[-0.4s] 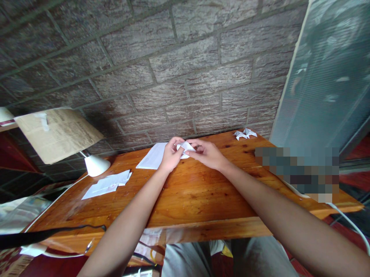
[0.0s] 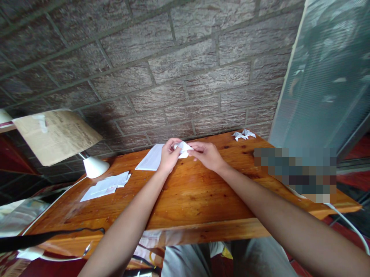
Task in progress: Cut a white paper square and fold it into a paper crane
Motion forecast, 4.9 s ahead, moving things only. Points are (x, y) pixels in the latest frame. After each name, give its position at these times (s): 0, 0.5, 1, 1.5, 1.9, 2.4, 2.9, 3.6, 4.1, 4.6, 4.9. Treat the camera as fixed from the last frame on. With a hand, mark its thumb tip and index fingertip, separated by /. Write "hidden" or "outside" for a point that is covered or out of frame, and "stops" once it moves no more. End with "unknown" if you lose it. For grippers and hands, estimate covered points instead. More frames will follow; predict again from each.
partly folded white paper crane: (183, 149) (184, 148) (184, 148) (184, 145) (184, 148) (185, 148) (189, 147) (188, 151) (189, 150) (190, 153) (189, 153)
left hand: (183, 147)/(181, 142) (183, 147)/(182, 143) (183, 145)/(180, 142) (179, 139)/(180, 140) (182, 143)/(184, 140) (183, 144)/(183, 140) (184, 144)/(186, 141) (185, 146)/(188, 144) (189, 148)/(190, 147) (188, 148)/(188, 143) (188, 146)/(187, 141)
right hand: (187, 152)/(184, 146) (187, 151)/(184, 146) (188, 150)/(184, 145) (189, 145)/(187, 141) (189, 146)/(186, 142) (188, 149)/(186, 142) (192, 143)/(189, 143) (188, 147)/(187, 145) (189, 146)/(188, 148) (191, 147)/(188, 147) (192, 148)/(186, 145)

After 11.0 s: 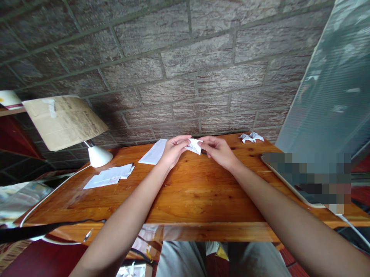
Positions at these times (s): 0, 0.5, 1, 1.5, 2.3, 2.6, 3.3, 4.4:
left hand: (192, 141)/(191, 136) (195, 143)/(194, 139) (194, 143)/(195, 140) (194, 142)/(197, 142) (194, 141)/(194, 140) stops

